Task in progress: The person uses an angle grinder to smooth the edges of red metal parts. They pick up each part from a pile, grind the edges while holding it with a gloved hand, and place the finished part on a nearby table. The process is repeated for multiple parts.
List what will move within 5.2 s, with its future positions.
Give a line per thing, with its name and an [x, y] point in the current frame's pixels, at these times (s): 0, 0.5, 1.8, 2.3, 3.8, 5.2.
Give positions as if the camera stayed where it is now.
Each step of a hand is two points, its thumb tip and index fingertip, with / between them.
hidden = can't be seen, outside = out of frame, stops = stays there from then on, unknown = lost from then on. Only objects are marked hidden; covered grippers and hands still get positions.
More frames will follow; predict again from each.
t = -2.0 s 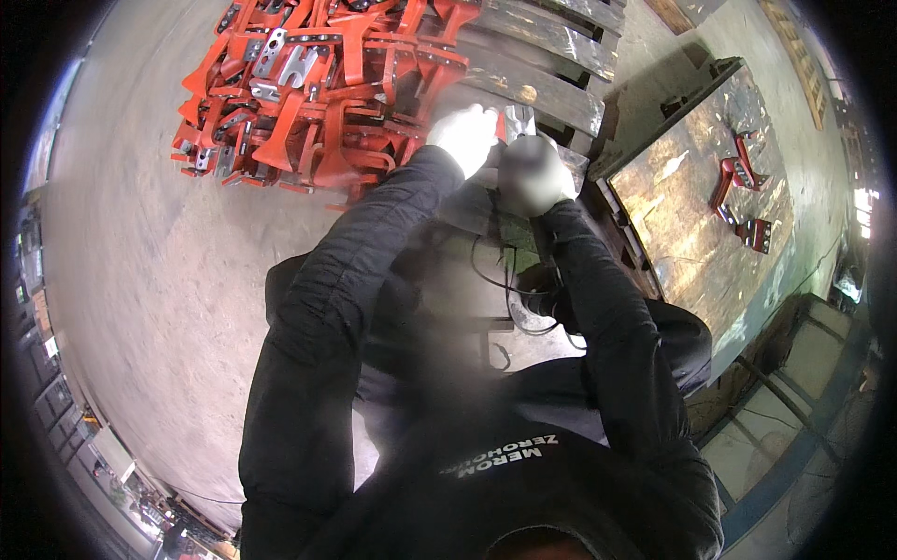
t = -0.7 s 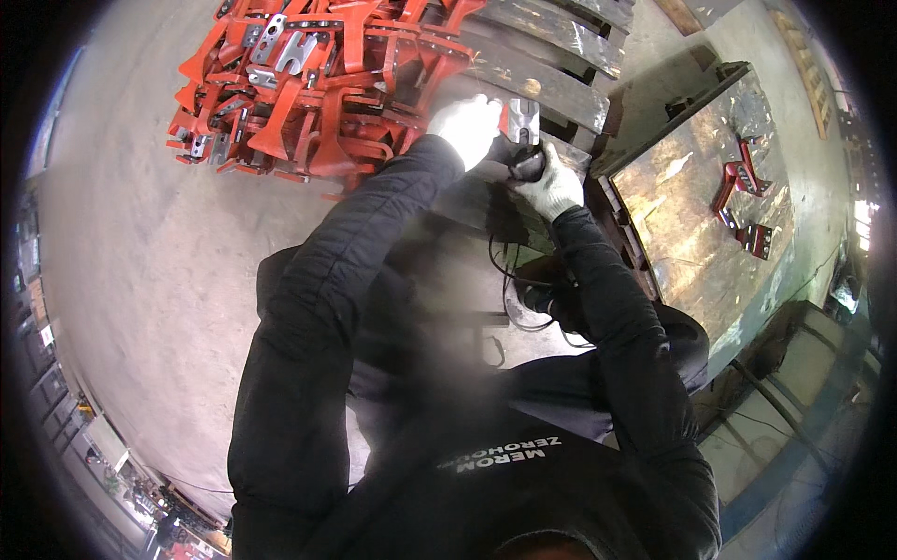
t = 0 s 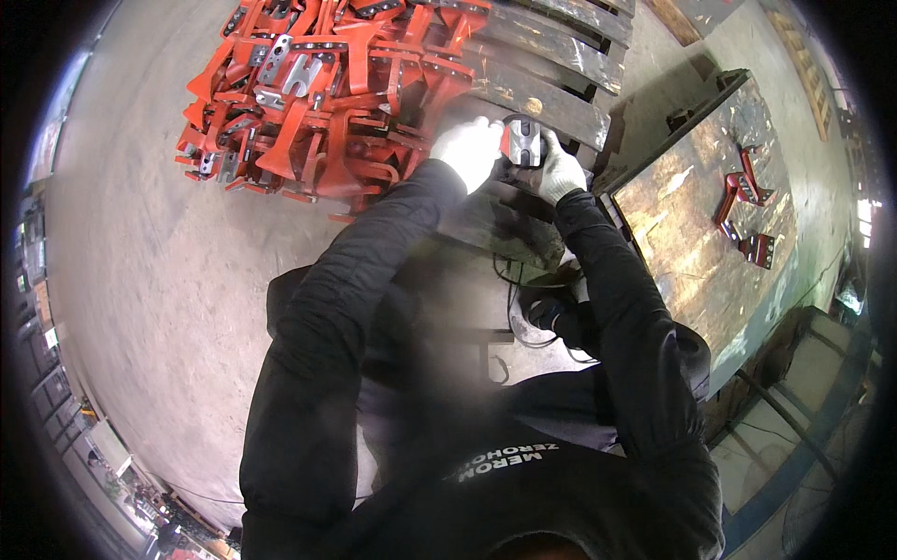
black angle grinder: [533, 171] [618, 199] [732, 262] [712, 229] [715, 232] [591, 246]
red metal bracket with forked end: [514, 143] [512, 139] hidden hidden [759, 232] [759, 232]
red metal bracket with forked end: [301, 76] [301, 76] [301, 76] [295, 74] [539, 192] [520, 110]
left hand: [490, 148]/[495, 125] [498, 152]/[494, 124] [460, 92]/[435, 86] [341, 63]/[311, 93] [502, 187]/[482, 158] [448, 122]/[431, 93]
right hand: [522, 175]/[545, 134] [597, 175]/[628, 151] [797, 244]/[785, 221] [774, 198]/[753, 181] [771, 200]/[753, 181] [596, 197]/[587, 172]

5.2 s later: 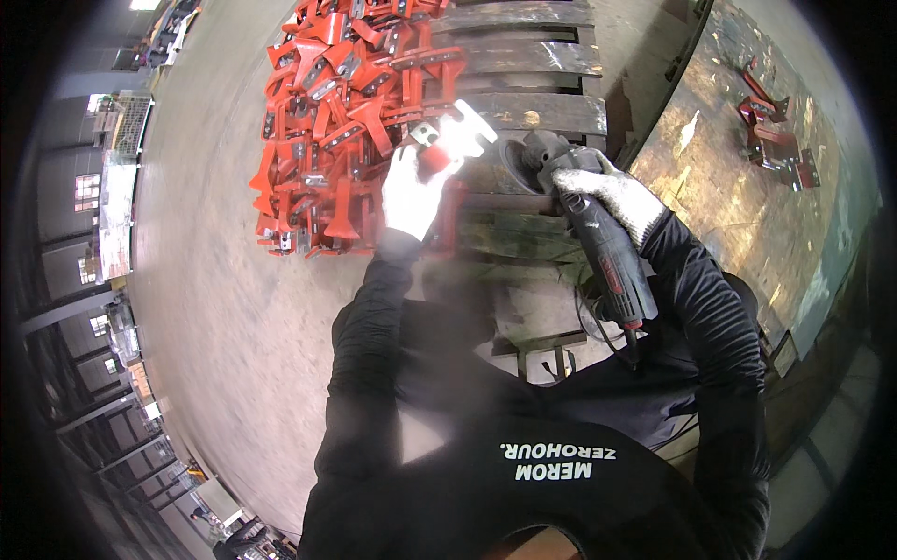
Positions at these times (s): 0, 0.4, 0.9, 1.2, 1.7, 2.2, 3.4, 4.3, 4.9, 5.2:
black angle grinder: [586, 224] [583, 209] [578, 209] [583, 215] [585, 213] [581, 214] [593, 219] [586, 200] [541, 145] [538, 144]
red metal bracket with forked end: [443, 146] [459, 144] [457, 146] [458, 143] [463, 149] [460, 148] [430, 147] [473, 171] [508, 193] [493, 183]
left hand: [446, 164]/[425, 147] [465, 166]/[440, 136] [460, 167]/[436, 141] [459, 168]/[437, 140] [460, 177]/[450, 146] [459, 173]/[446, 146] [432, 149]/[394, 127] [467, 171]/[476, 171] [490, 171]/[519, 166] [482, 172]/[509, 164]
right hand: [564, 179]/[565, 161] [550, 188]/[575, 132] [542, 193]/[563, 136] [548, 198]/[563, 140] [548, 190]/[566, 133] [544, 196]/[565, 135] [568, 175]/[572, 150] [558, 164]/[579, 127] [545, 185]/[552, 125] [548, 190]/[551, 130]

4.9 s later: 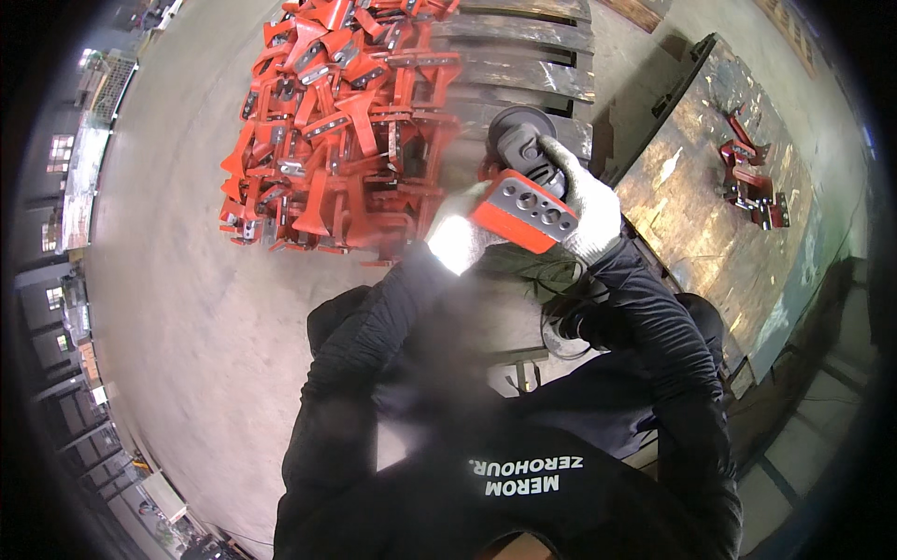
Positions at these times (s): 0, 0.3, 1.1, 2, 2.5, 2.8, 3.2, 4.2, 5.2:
black angle grinder: [535, 161] [533, 160] [536, 159] [562, 169] [536, 196] [536, 203] [565, 199] [549, 188] [540, 189]
red metal bracket with forked end: [507, 204] [498, 192] [489, 186] [464, 165] [433, 175] [433, 175] [437, 173] [452, 161] [445, 155]
left hand: [480, 181]/[509, 179] [472, 180]/[499, 176] [458, 186]/[483, 174] [434, 161]/[458, 154] [413, 159]/[417, 158] [418, 159]/[421, 161] [415, 154]/[416, 149] [424, 154]/[445, 149] [420, 156]/[439, 151]
right hand: [535, 201]/[550, 143] [536, 206]/[548, 147] [531, 207]/[547, 149] [545, 198]/[571, 138] [518, 234]/[543, 155] [518, 239]/[538, 160] [535, 207]/[560, 145] [521, 202]/[553, 139] [517, 222]/[543, 155]

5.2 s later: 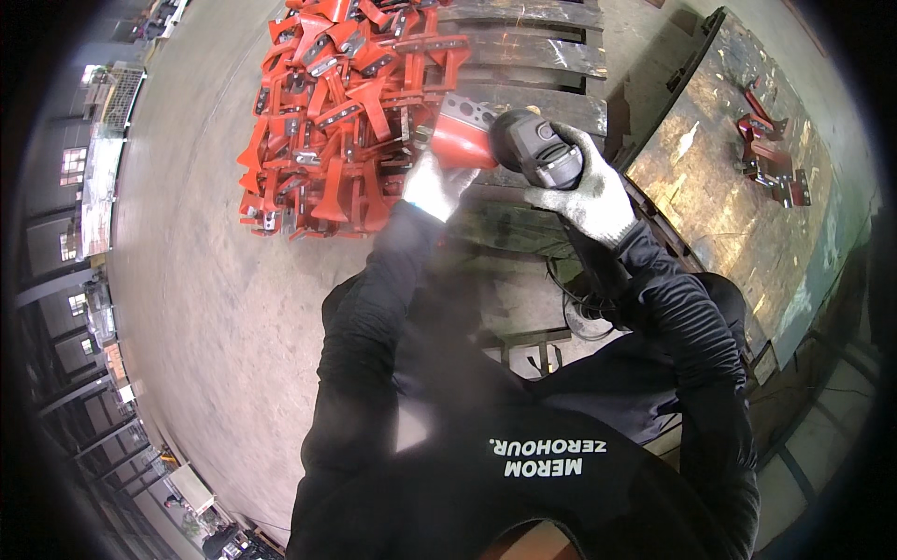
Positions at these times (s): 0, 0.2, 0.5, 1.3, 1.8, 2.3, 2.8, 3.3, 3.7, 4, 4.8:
black angle grinder: [552, 165] [555, 165] [565, 167] [603, 167] [565, 171] [568, 182] [581, 231] [561, 199] [556, 176] [551, 174] [562, 189]
red metal bracket with forked end: [457, 137] [451, 137] [442, 132] [491, 153] [506, 161] [511, 159] [517, 156] [523, 149] stops
left hand: [432, 139]/[451, 133] [422, 138]/[441, 134] [427, 136]/[441, 129] [485, 145]/[481, 138] [501, 178]/[475, 146] [503, 168]/[493, 148] [508, 163]/[499, 141] [516, 161]/[506, 137] stops
right hand: [530, 199]/[554, 131] [537, 196]/[561, 133] [542, 199]/[568, 128] [581, 162]/[615, 122] [534, 167]/[547, 135] [529, 154]/[538, 138] [555, 210]/[578, 178] [545, 219]/[571, 181] [540, 176]/[550, 145] [533, 178]/[530, 160] [550, 210]/[565, 163]

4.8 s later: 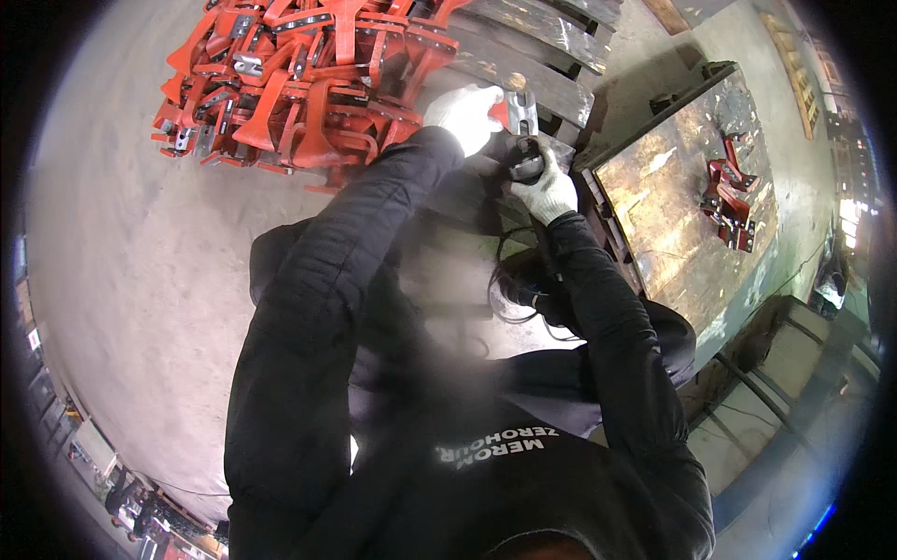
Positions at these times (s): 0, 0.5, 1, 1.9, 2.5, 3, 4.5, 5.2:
black angle grinder: [527, 168] [527, 152] [522, 148] [679, 218] [748, 260] [719, 231] [589, 202] [572, 195]
red metal bracket with forked end: [507, 113] [506, 114] [505, 116] [469, 132] [761, 170] hidden [750, 184] [750, 184]
red metal bracket with forked end: hidden hidden hidden hidden hidden hidden [454, 95] [451, 72]
left hand: [498, 121]/[494, 97] [496, 123]/[492, 98] [495, 125]/[491, 101] [464, 136]/[452, 104] [741, 173]/[733, 152] [380, 115]/[353, 85] [429, 115]/[432, 83] [446, 96]/[433, 53]
right hand: [509, 185]/[538, 143] [511, 156]/[539, 121] [511, 149]/[533, 114] [715, 175]/[716, 162] [802, 273]/[797, 244] [783, 215]/[769, 193] [600, 146]/[589, 126] [563, 160]/[586, 122]

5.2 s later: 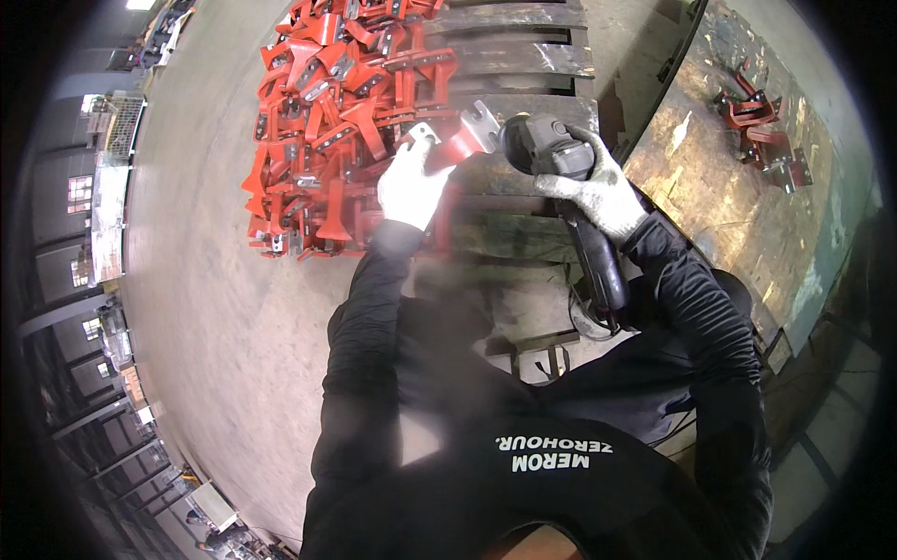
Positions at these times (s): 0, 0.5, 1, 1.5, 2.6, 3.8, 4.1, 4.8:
black angle grinder: [575, 207] [571, 208] [573, 207] [573, 202] [576, 202] [576, 184] [579, 193] [537, 130]
red metal bracket with forked end: [451, 143] [456, 141] [460, 142] [462, 146] [457, 150] [486, 181] [468, 159] [514, 173]
left hand: [455, 163]/[432, 133] [456, 163]/[437, 135] [458, 166]/[436, 137] [463, 169]/[445, 140] [449, 174]/[439, 146] [474, 204]/[481, 168] [450, 173]/[464, 157] [477, 166]/[506, 161]
right hand: [545, 182]/[569, 136] [541, 190]/[564, 132] [540, 188]/[564, 135] [542, 179]/[564, 128] [548, 173]/[565, 132] [550, 150]/[574, 109] [551, 157]/[577, 118] [543, 181]/[551, 113]

